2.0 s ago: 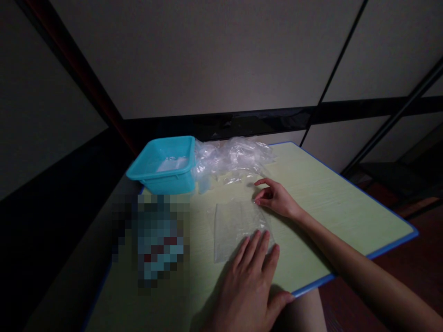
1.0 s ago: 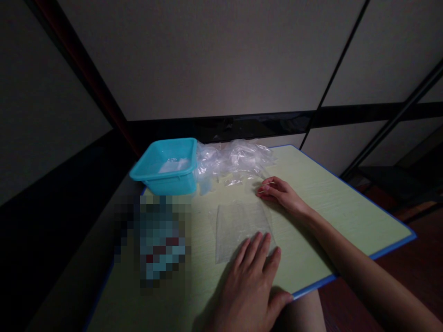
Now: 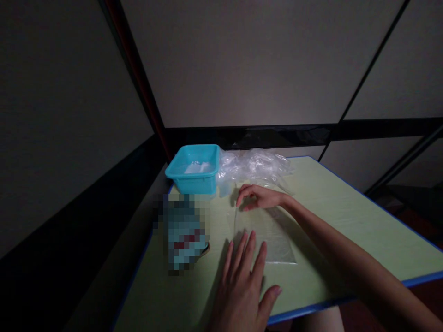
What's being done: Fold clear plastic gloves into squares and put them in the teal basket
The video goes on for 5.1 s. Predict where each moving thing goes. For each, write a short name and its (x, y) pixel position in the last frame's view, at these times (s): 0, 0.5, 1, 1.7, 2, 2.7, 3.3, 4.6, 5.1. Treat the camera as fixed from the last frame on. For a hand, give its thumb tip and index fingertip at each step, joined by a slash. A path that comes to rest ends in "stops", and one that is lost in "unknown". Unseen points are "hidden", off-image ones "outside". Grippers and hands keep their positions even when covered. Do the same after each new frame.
left hand: (267, 280)/(263, 242) (231, 255)/(221, 230) (230, 257)/(222, 228) (230, 256)/(225, 227) (231, 256)/(226, 229) (234, 256)/(242, 240) (237, 257)/(243, 241) (241, 264)/(243, 235) (243, 262)/(245, 239)
right hand: (244, 213)/(237, 211) (240, 215)/(238, 214) (239, 212)/(239, 210) (235, 214)/(235, 207) (235, 213)/(237, 206) (251, 243)/(233, 225) unknown

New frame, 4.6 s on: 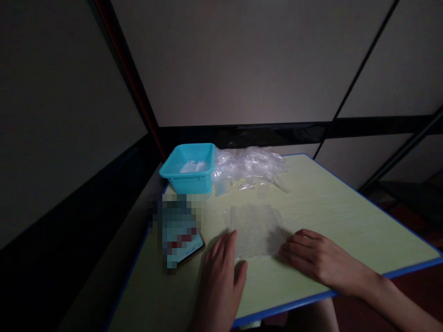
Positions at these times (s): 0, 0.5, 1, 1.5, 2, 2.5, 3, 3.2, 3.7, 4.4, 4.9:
clear plastic glove: (257, 231) (258, 227) (262, 236) (258, 241) (265, 251) (256, 247) (262, 251) stops
left hand: (237, 261)/(238, 233) (238, 259)/(241, 236) (232, 239)/(236, 241) (241, 211)/(239, 217) (246, 218)/(250, 209) (228, 249)/(234, 245) (232, 260)/(243, 257) (232, 258)/(244, 255) (231, 259)/(241, 256) (237, 265)/(237, 228) (236, 266)/(236, 228)
right hand: (289, 261)/(279, 261) (290, 244)/(277, 237) (297, 226)/(290, 215) (287, 228)/(285, 221) (287, 238)/(273, 221) (284, 268)/(258, 212) (307, 265)/(294, 256) (311, 261)/(298, 263) (302, 256)/(286, 247) (294, 266)/(270, 213) unknown

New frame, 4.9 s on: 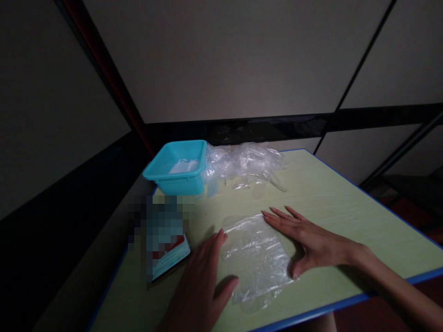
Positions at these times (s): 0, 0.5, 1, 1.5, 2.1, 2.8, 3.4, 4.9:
left hand: (227, 276)/(226, 235) (227, 274)/(227, 236) (227, 274)/(226, 237) (230, 279)/(238, 245) (217, 261)/(218, 239) (221, 269)/(228, 251) (225, 269)/(234, 252) (232, 282)/(244, 274)

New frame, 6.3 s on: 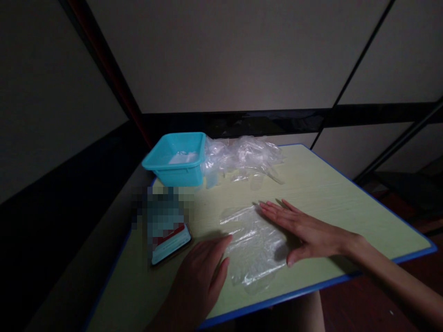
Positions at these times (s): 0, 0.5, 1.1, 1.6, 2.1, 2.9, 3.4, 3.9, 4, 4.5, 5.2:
clear plastic glove: (253, 245) (253, 247) (256, 243) (255, 243) (252, 242) (250, 244) (246, 239) (246, 223) stops
left hand: (224, 259)/(235, 242) (221, 252)/(228, 237) (223, 256)/(226, 225) (224, 257)/(226, 226) (225, 258)/(227, 228) (221, 254)/(223, 227) (216, 249)/(218, 224) (213, 243)/(214, 221) (213, 242)/(213, 219) (222, 238)/(211, 209) (222, 237)/(212, 206)
right hand: (287, 267)/(262, 210) (288, 266)/(265, 211) (302, 262)/(296, 267) (307, 263)/(300, 269) (307, 259)/(297, 261) (289, 241)/(272, 240) (285, 240)/(269, 236) (269, 216)/(261, 207) (267, 213)/(261, 204) (266, 211)/(262, 201) (272, 215)/(264, 205)

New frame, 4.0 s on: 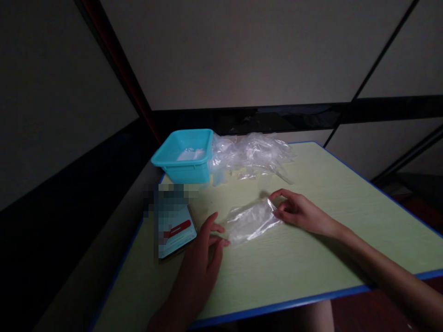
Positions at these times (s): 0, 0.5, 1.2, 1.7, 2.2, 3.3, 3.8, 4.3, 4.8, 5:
clear plastic glove: (251, 222) (249, 220) (251, 220) (250, 221) (254, 220) (253, 219) (254, 219) (251, 222) (245, 232) (244, 230)
left hand: (219, 240)/(219, 217) (228, 236)/(218, 206) (227, 235)/(219, 203) (228, 235)/(222, 203) (242, 234)/(240, 205) (256, 239)/(239, 209) (246, 236)/(237, 205) (226, 225)/(222, 202) (254, 278)/(261, 237) (261, 298)/(267, 246)
right hand: (275, 214)/(269, 203) (274, 211)/(270, 200) (281, 215)/(272, 204) (275, 226)/(261, 204) (272, 229)/(259, 205) (272, 229)/(260, 204) (280, 213)/(268, 193) (285, 208)/(275, 203) (288, 232)/(277, 237) (290, 240)/(271, 241)

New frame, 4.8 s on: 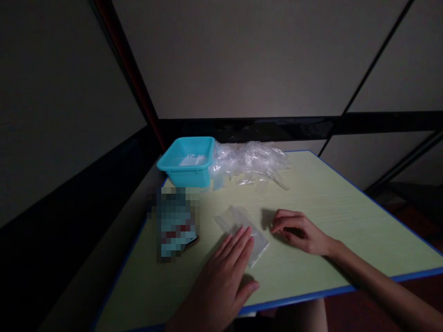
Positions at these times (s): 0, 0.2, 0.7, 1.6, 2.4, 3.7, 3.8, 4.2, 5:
left hand: (249, 278)/(257, 238) (256, 297)/(262, 247) unknown
right hand: (281, 234)/(272, 239) (283, 242)/(266, 242) (284, 241)/(263, 240) (280, 244)/(262, 246) (284, 245)/(270, 246) (265, 267)/(266, 269) (264, 267)/(265, 269) (261, 262)/(257, 259) (259, 264)/(254, 250)

